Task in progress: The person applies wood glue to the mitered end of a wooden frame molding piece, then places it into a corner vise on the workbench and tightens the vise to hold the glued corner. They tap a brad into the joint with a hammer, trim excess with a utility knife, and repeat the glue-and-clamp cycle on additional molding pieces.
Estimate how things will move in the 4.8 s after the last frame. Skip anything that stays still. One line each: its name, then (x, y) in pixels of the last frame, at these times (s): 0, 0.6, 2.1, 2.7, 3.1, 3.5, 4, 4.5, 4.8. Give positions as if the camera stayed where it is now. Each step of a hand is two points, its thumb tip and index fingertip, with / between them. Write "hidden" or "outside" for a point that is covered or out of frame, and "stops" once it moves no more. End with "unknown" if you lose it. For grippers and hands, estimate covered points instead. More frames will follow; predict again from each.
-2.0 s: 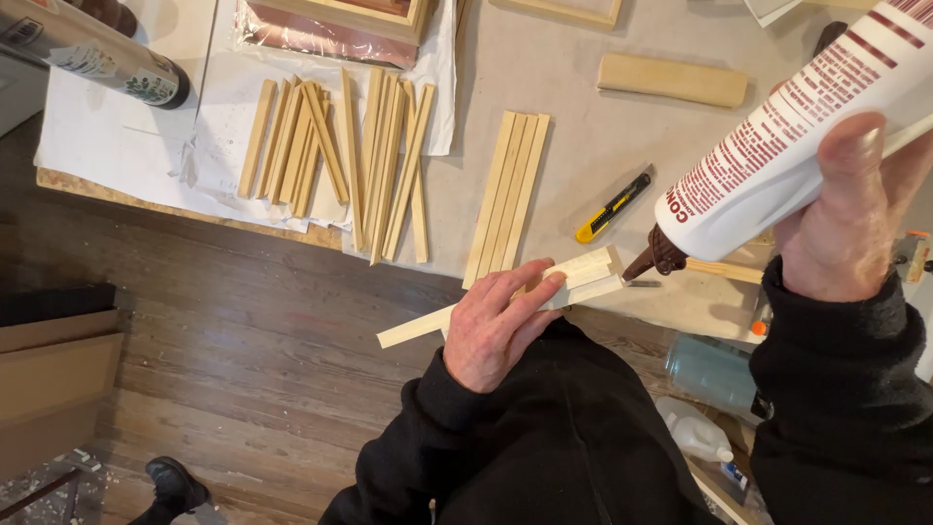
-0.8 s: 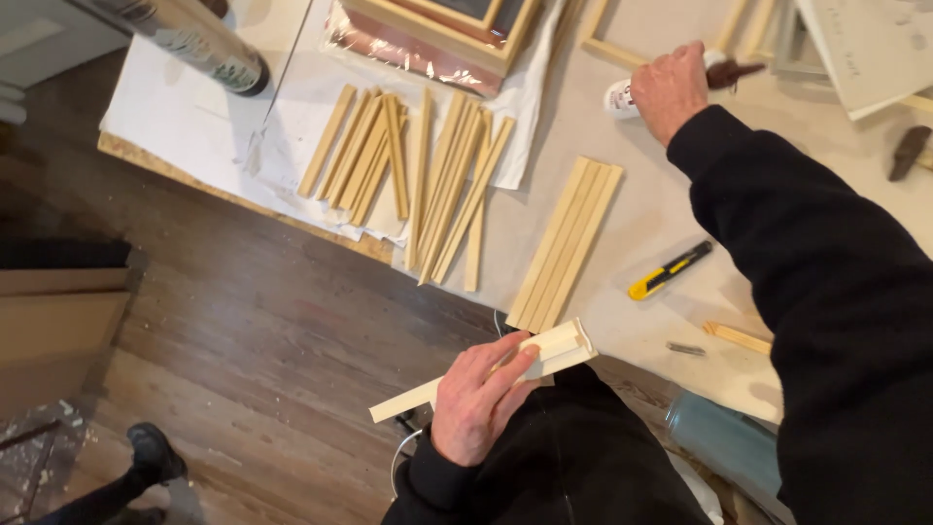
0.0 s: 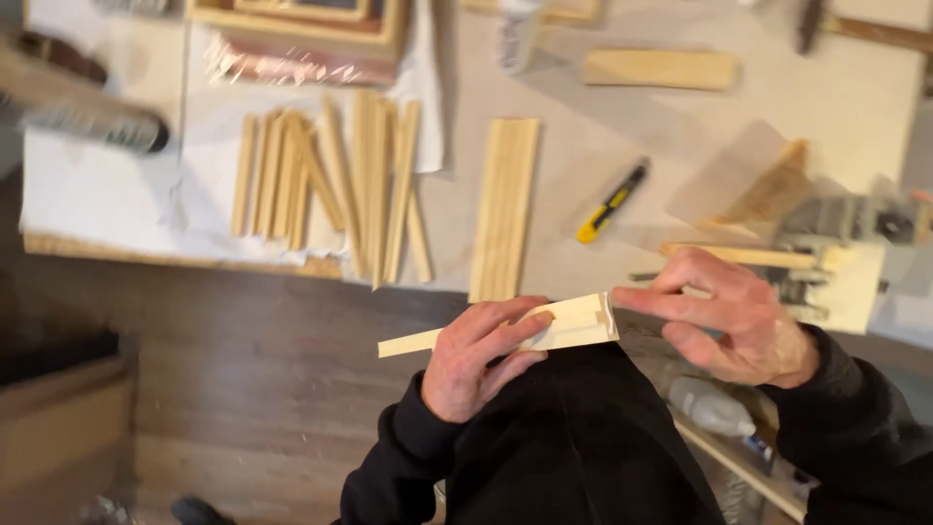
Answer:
long wooden molding piece: (488, 332) (716, 390) (841, 430) (877, 434) (909, 443) outside (903, 415) (833, 384) (832, 342)
short wooden molding piece: (554, 334) (779, 413) (899, 428) (924, 430) outside outside (899, 409) (863, 395) (819, 381)
left hand: (540, 358)/(543, 315) (732, 429)/(766, 385) (842, 438)/(891, 402) (867, 441)/(918, 406) (886, 447)/outside (930, 468)/outside (869, 423)/(881, 386) (816, 404)/(855, 379) (855, 452)/(885, 452)
right hand: (673, 319)/(636, 291) (909, 475)/(875, 447) outside outside outside outside (895, 403)/(863, 372) (876, 405)/(823, 381) (867, 377)/(822, 330)

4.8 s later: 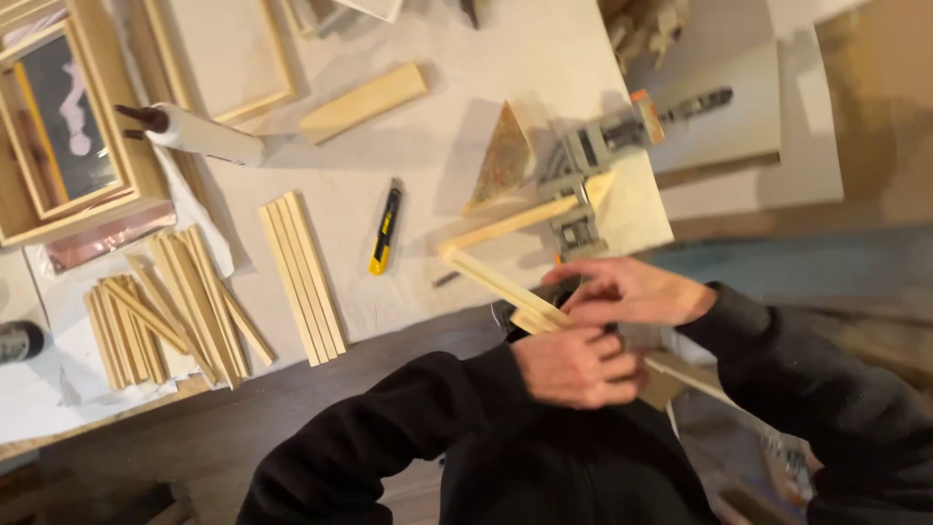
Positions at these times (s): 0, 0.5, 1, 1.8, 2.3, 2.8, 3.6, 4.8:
long wooden molding piece: (522, 296) (597, 85) (585, 73) (574, 59) (574, 59) (574, 59) (572, 79) (561, 98)
short wooden molding piece: (547, 330) (547, 195) (544, 200) (540, 202) (540, 202) (540, 202) (540, 202) (534, 214)
rusty triangular metal plate: (503, 160) (503, 160) (503, 160) (503, 160) (503, 160) (508, 166) (569, 160) (561, 167)
left hand: (613, 377)/(635, 365) (556, 218)/(568, 179) (559, 204)/(553, 201) (478, 168)/(483, 109) (451, 256)/(455, 218) (484, 173)/(472, 156) (555, 161)/(555, 134) (496, 247)/(509, 211)
right hand: (576, 308)/(547, 276) (593, 89)/(598, 37) (580, 82)/(584, 25) (596, 277)/(568, 200) (559, 335)/(520, 277) (605, 108)/(597, 87) (579, 110)/(571, 81) (570, 178)/(547, 159)

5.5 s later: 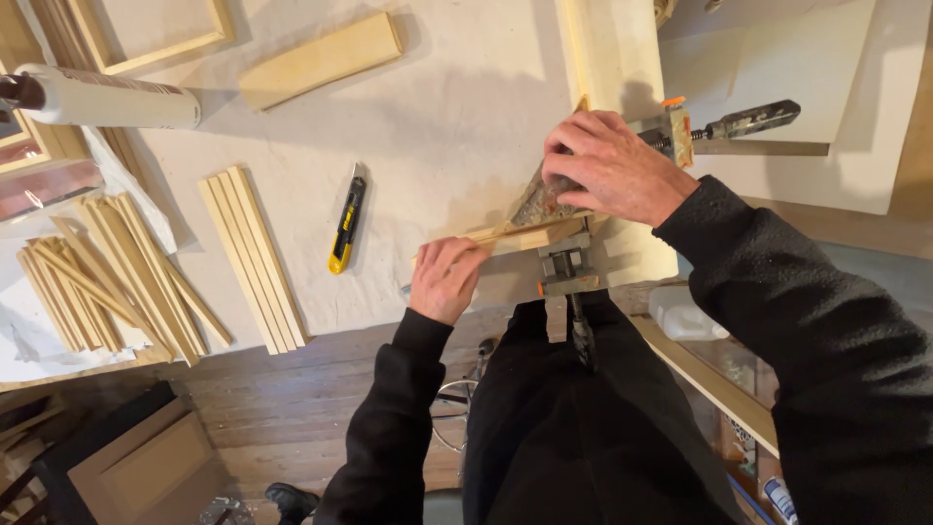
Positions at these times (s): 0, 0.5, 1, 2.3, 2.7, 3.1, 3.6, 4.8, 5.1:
long wooden molding piece: (577, 80) (577, 80) (577, 80) (577, 80) (577, 80) (577, 80) (577, 63) (549, 66) (549, 66)
short wooden molding piece: (512, 232) (521, 231) (527, 222) (528, 227) (529, 230) (537, 219) (539, 216) (540, 202) (543, 205)
rusty triangular metal plate: (548, 190) (544, 174) (565, 162) (568, 170) (568, 173) (580, 156) (582, 141) stops
black vise screw handle: (757, 120) (757, 120) (757, 120) (757, 120) (757, 120) (757, 120) hidden (729, 112) (749, 100)
left hand: (474, 266)/(482, 247) (540, 251)/(562, 225) (555, 247)/(554, 229) (561, 247)/(555, 234) (563, 248)/(556, 235) (569, 237)/(565, 220) (596, 236)/(605, 183) (593, 224)/(604, 178) (596, 224)/(606, 178)
right hand: (561, 205)/(561, 178) (562, 201)/(563, 185) (570, 348)/(593, 328) (594, 339)/(565, 341) (595, 344)/(565, 337) (607, 326)/(585, 348) (585, 45)/(594, 0) (741, 113)/(753, 119) (765, 110)/(752, 89)

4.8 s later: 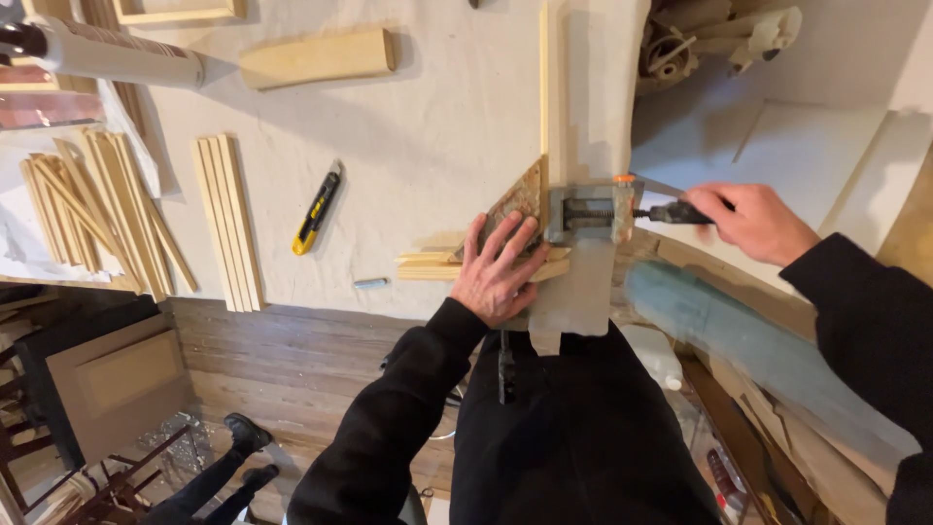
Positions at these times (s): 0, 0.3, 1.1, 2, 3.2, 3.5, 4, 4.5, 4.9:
short wooden molding piece: (481, 255) (483, 258) (476, 262) (473, 264) (488, 268) (483, 277) stops
rusty triangular metal plate: (522, 207) (525, 205) (517, 207) (520, 207) (518, 201) (506, 220) stops
black vise screw handle: (506, 375) (506, 375) (506, 375) (506, 375) (493, 387) (499, 392) (511, 402) (523, 413) (523, 413)
left hand: (529, 287)/(544, 248) (532, 287)/(546, 249) (530, 291)/(545, 252) (528, 293)/(540, 256) (514, 277)/(529, 244) (476, 272)/(491, 230) (415, 272)/(430, 259) stops
right hand: (699, 216)/(712, 223) (707, 226)/(700, 203) (695, 235)/(694, 198) (667, 236)/(677, 211) (479, 375)/(535, 363) (467, 310)/(533, 276) (474, 312)/(527, 279) (479, 314)/(512, 282) (481, 316)/(514, 285)

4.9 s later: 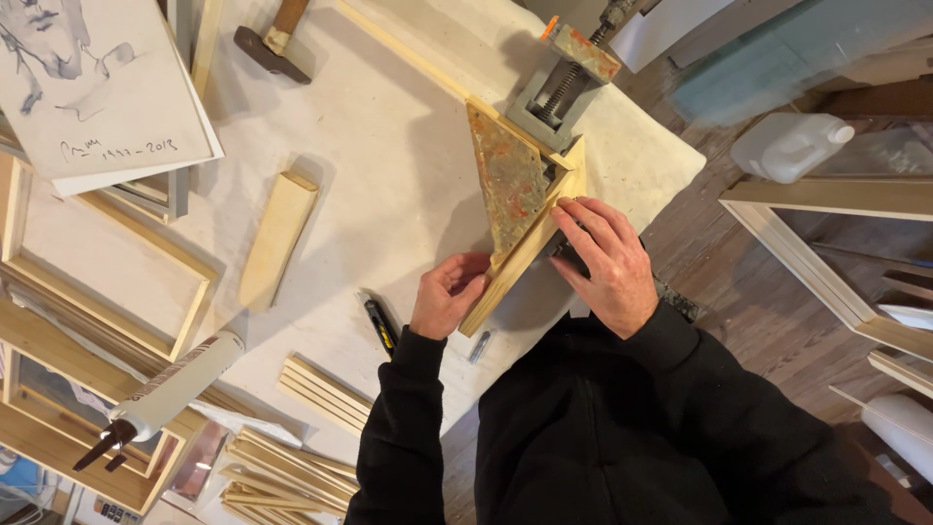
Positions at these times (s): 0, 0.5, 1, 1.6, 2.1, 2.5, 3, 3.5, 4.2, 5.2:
short wooden molding piece: (529, 236) (529, 237) (527, 241) (541, 237) (541, 237) (543, 245) (546, 238) (566, 260) (571, 266) (560, 262)
rusty triangular metal plate: (507, 175) (507, 175) (507, 175) (504, 162) (501, 158) (505, 159) (514, 156) (520, 176) (525, 183) (538, 183)
left hand: (483, 280)/(485, 257) (483, 279)/(487, 262) (484, 281)/(487, 263) (539, 255)/(564, 199) (539, 258)/(566, 193) (542, 260)/(561, 200) (550, 261)/(566, 204) (564, 275)/(596, 211) (579, 276)/(604, 215) (586, 270)/(610, 215)
right hand: (558, 264)/(556, 211) (556, 261)/(565, 205) (570, 185)/(593, 166) (572, 186)/(593, 166) (578, 184)/(588, 165) (588, 171)/(605, 161) (583, 192)/(596, 181) (622, 240)/(629, 193) (620, 298)/(631, 284) (542, 314)/(538, 295)

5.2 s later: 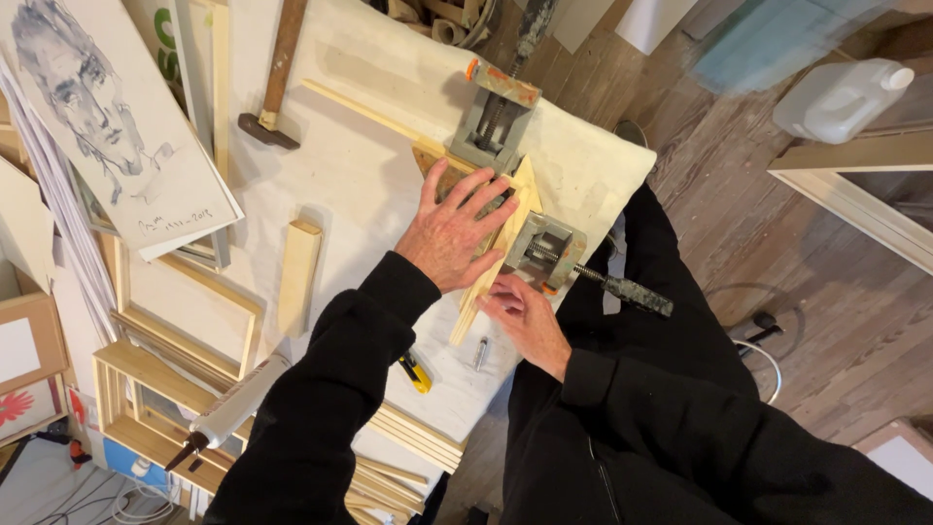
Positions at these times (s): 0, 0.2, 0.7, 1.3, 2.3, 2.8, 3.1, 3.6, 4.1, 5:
short wooden molding piece: (494, 251) (495, 250) (492, 250) (492, 250) (452, 264) stops
rusty triangular metal plate: (445, 178) (445, 176) (438, 178) (440, 179) (431, 223) stops
small strip of metal brads: (481, 353) (481, 353) (481, 353) (481, 353) (481, 353) (481, 353) (481, 353) (454, 334) (487, 392) (490, 404)
black vise screw handle: (639, 296) (639, 296) (634, 295) (632, 286) (564, 316) (564, 316) (564, 316) hidden hidden hidden
left hand: (500, 254)/(513, 200) (500, 254)/(513, 199) (499, 256)/(508, 200) (498, 258)/(508, 202) (523, 218)/(500, 187) (444, 367)/(441, 307) (485, 378)/(473, 338) (456, 352)/(444, 343) (484, 413)/(486, 388) (479, 427)/(486, 410)
right hand: (481, 301)/(484, 285) (502, 342)/(511, 296) (632, 304)/(629, 279) (622, 291)/(626, 285) (663, 236)/(607, 233) (579, 472)/(514, 379) (540, 434)/(509, 399) (498, 403)/(485, 388) (477, 427)/(456, 429) (480, 435)/(458, 435)

